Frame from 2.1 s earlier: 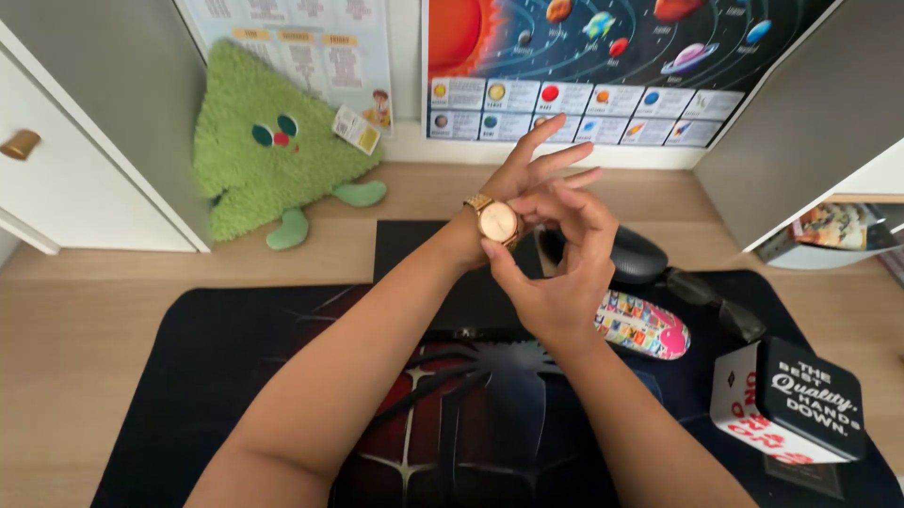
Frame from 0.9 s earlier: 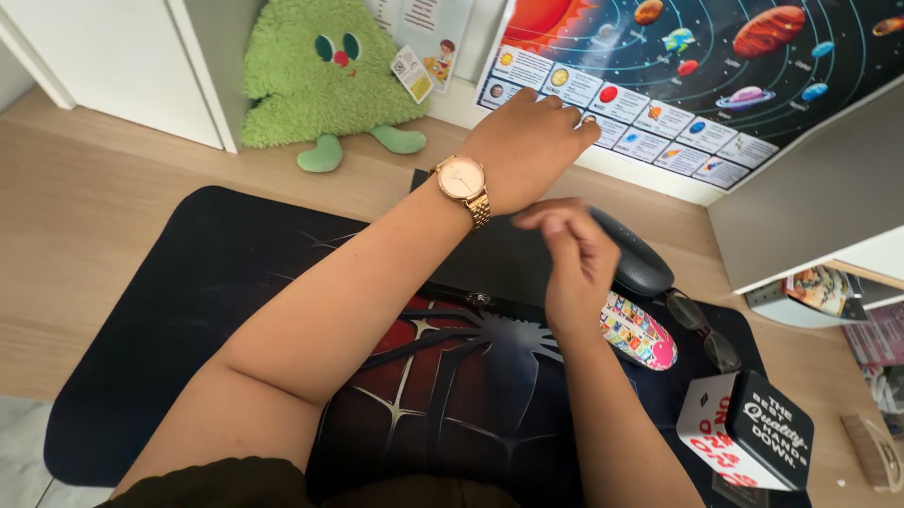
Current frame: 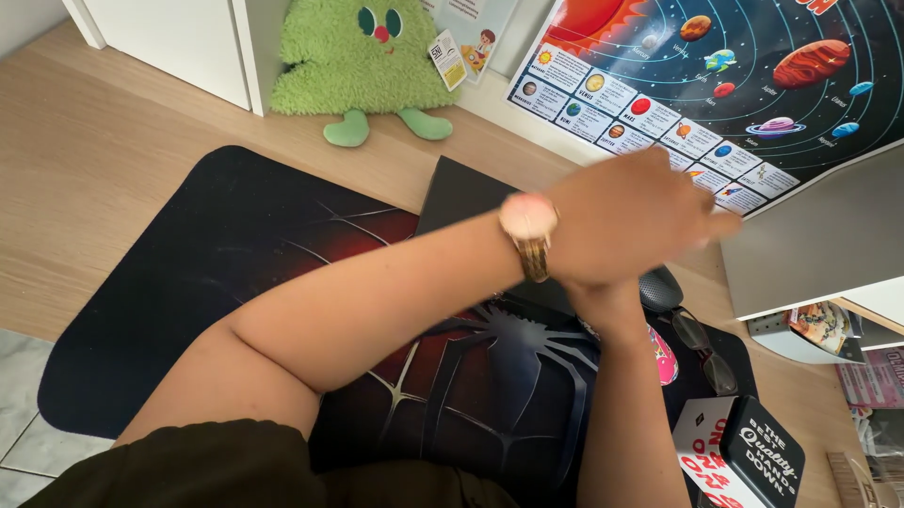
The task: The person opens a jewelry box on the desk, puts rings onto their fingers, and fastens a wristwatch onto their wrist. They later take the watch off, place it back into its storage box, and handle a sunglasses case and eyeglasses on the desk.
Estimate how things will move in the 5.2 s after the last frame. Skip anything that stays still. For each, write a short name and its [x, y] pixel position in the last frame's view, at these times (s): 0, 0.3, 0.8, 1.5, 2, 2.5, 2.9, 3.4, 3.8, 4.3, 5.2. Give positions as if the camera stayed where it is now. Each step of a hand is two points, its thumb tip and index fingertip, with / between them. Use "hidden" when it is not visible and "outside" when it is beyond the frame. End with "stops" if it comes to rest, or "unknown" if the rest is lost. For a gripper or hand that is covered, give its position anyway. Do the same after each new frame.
left hand: [684, 234]/[710, 222] [693, 128]/[712, 126] [681, 211]/[707, 189] [690, 217]/[712, 197] [783, 275]/[804, 313] [682, 173]/[704, 196] [647, 143]/[665, 126] [611, 94]/[635, 114] [601, 122]/[619, 137] [598, 112]/[615, 130] [603, 50]/[608, 72]
right hand: [542, 252]/[552, 222] [536, 243]/[538, 224] [556, 226]/[558, 201] [543, 240]/[555, 207] [547, 310]/[532, 236] [553, 244]/[524, 221] [563, 240]/[555, 193] [521, 240]/[555, 218] [532, 228]/[556, 221] [531, 230]/[558, 221] [537, 227]/[549, 210]

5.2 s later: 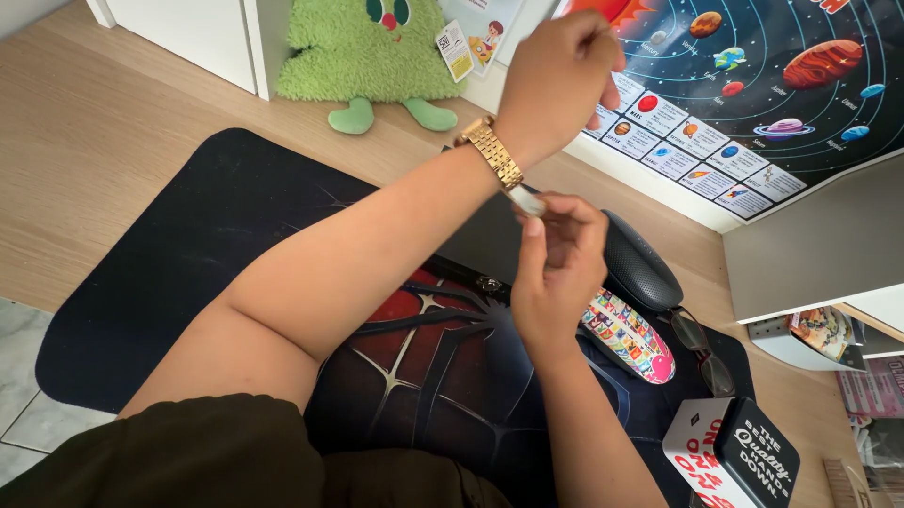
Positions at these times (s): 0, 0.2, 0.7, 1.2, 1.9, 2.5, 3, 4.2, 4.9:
black jewelry box: [494, 233] [494, 233] [494, 233] [494, 233] [494, 233] [494, 233] [494, 233] [494, 233] [517, 248]
left hand: [609, 42]/[613, 66] [581, 99]/[606, 70] [650, 247]/[646, 233] [681, 300]/[667, 293] [619, 108]/[628, 133] [614, 103]/[621, 131] [641, 104]/[634, 116] [745, 174]/[730, 186] [495, 223]/[492, 164]
right hand: [534, 221]/[546, 205] [494, 233]/[498, 208] [517, 298]/[488, 211] [518, 328]/[505, 242] [512, 234]/[498, 198] [521, 222]/[520, 220] [519, 219]/[538, 207] [521, 267]/[546, 232] [579, 239]/[623, 228]

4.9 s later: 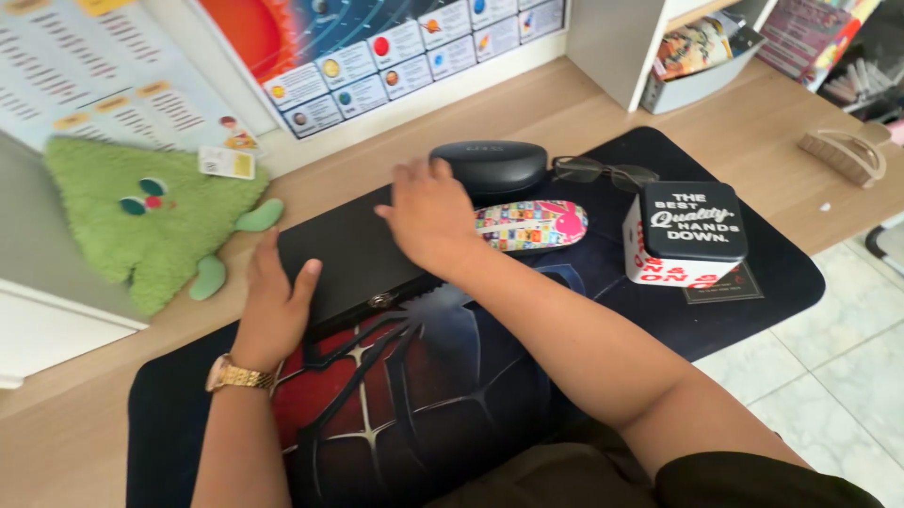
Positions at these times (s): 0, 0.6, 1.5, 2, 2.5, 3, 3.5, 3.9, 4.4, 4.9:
black jewelry box: [360, 257] [353, 248] [344, 216] [336, 212] stops
gold band ring: hidden hidden hidden hidden hidden [371, 214] [303, 274] hidden hidden hidden
left hand: [314, 264]/[274, 228] [261, 254]/[213, 242] [304, 259]/[247, 225] [286, 253]/[237, 219] [291, 260]/[272, 228] [313, 263]/[299, 222] [249, 264]/[256, 206] [281, 254]/[267, 220] [319, 264]/[326, 252] [331, 250]/[329, 262]
right hand: [378, 212]/[398, 172] [368, 192]/[398, 156] [374, 185]/[384, 134] [372, 219]/[369, 213] [428, 226]/[425, 219] [373, 214]/[377, 209] [315, 279]/[312, 226] [339, 241]/[335, 197] [350, 231]/[343, 205] [345, 254]/[342, 239]

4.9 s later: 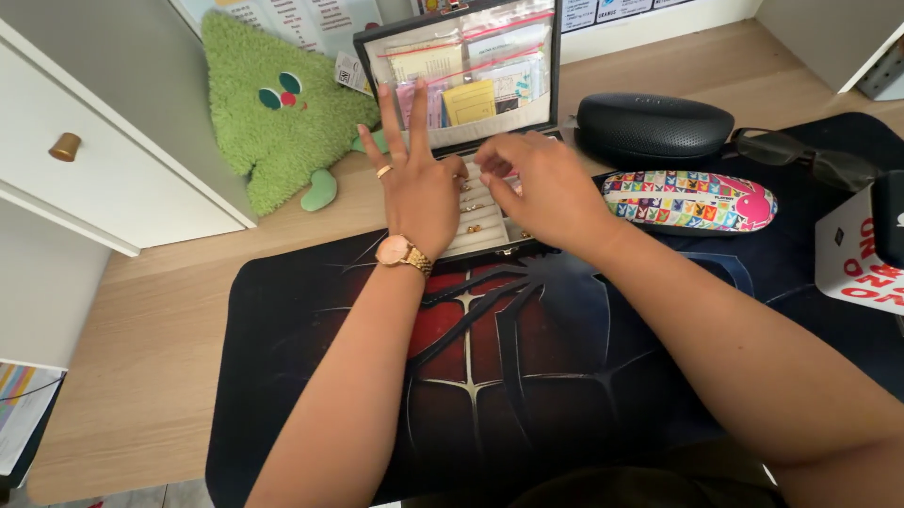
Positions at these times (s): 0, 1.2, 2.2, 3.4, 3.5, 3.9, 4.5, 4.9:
black jewelry box: [469, 144] [469, 144] [469, 144] [487, 173] [486, 194] stops
thin gold ring: [465, 181] [457, 148] hidden hidden hidden hidden hidden hidden
left hand: [461, 175]/[456, 188] [454, 164]/[454, 160] [471, 217]/[484, 197] [310, 126]/[326, 102] [309, 126]/[334, 110] [422, 168]/[395, 165] [465, 208]/[407, 209] [430, 170]/[378, 145]
right hand: [486, 180]/[487, 162] [483, 199]/[469, 159] [430, 322]/[381, 255] [616, 39]/[602, 19] [609, 41]/[600, 47] [525, 149]/[565, 128] [528, 197]/[572, 153] [545, 110]/[587, 91]

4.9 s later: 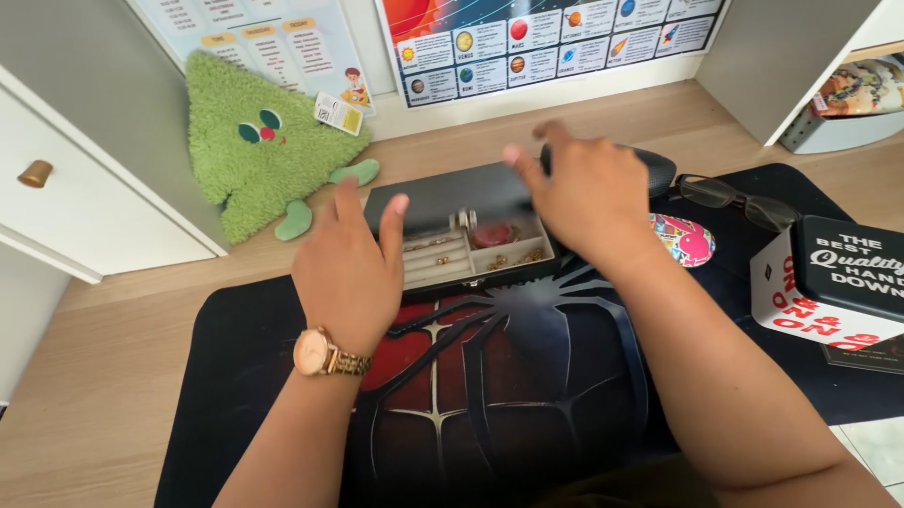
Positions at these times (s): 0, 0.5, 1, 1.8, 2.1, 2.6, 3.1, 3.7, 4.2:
black jewelry box: [459, 230] [449, 188] [443, 176] stops
gold band ring: hidden hidden hidden [428, 226] [510, 204] hidden hidden [522, 229] [522, 229]
left hand: [403, 205]/[354, 181] [399, 196]/[321, 138] [422, 201]/[367, 140] [314, 182]/[382, 128] [381, 182]/[394, 168] [397, 201]/[407, 194] [455, 220]/[482, 219] [423, 216]/[447, 205] [434, 204]/[464, 201]
right hand: [507, 153]/[544, 137] [499, 144]/[537, 86] [464, 178]/[476, 106] [443, 219]/[447, 173] [506, 207]/[511, 199] [520, 219]/[519, 216] [473, 197]/[427, 135] [434, 254]/[386, 191] [434, 206]/[422, 192]

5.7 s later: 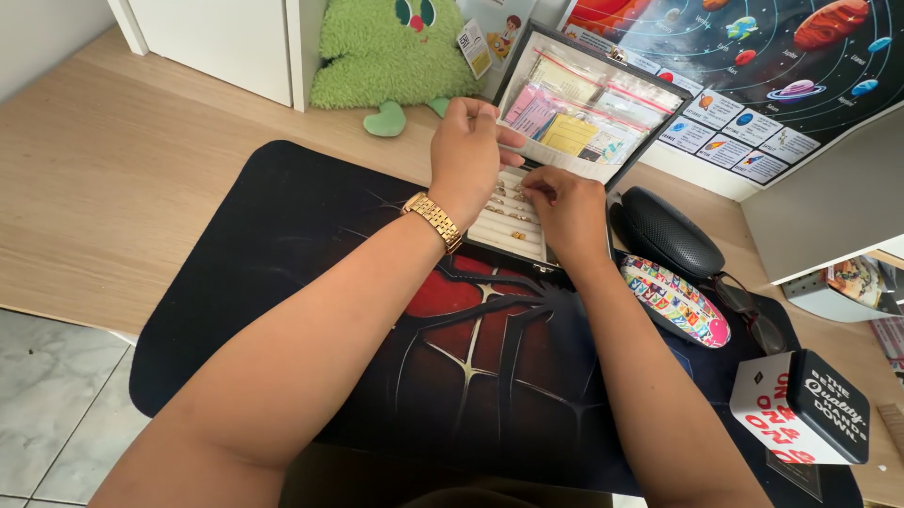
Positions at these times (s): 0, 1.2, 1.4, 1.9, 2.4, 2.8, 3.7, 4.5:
black jewelry box: [558, 162] [562, 182] [555, 232] stops
colorful patterned glasses case: [672, 301] [672, 301] [672, 301] [672, 301] [659, 314] [665, 323] [711, 342] [763, 349]
brown thin-framed eyeglasses: hidden hidden hidden hidden hidden hidden [714, 364] [774, 373]
thin gold ring: [523, 189] [539, 199] hidden hidden hidden hidden hidden hidden
left hand: [488, 107]/[495, 112] [503, 121]/[487, 95] [501, 108]/[486, 103] [592, 234]/[593, 166] [679, 357]/[717, 316] [675, 365]/[703, 323] [682, 377]/[726, 302] [728, 329]/[724, 319]
right hand: [526, 190]/[527, 180] [704, 169]/[682, 155] [745, 178]/[671, 195] [657, 242]/[668, 227] [685, 360]/[718, 319] [699, 369]/[730, 331] [763, 345]/[775, 338] [819, 389]/[827, 388]

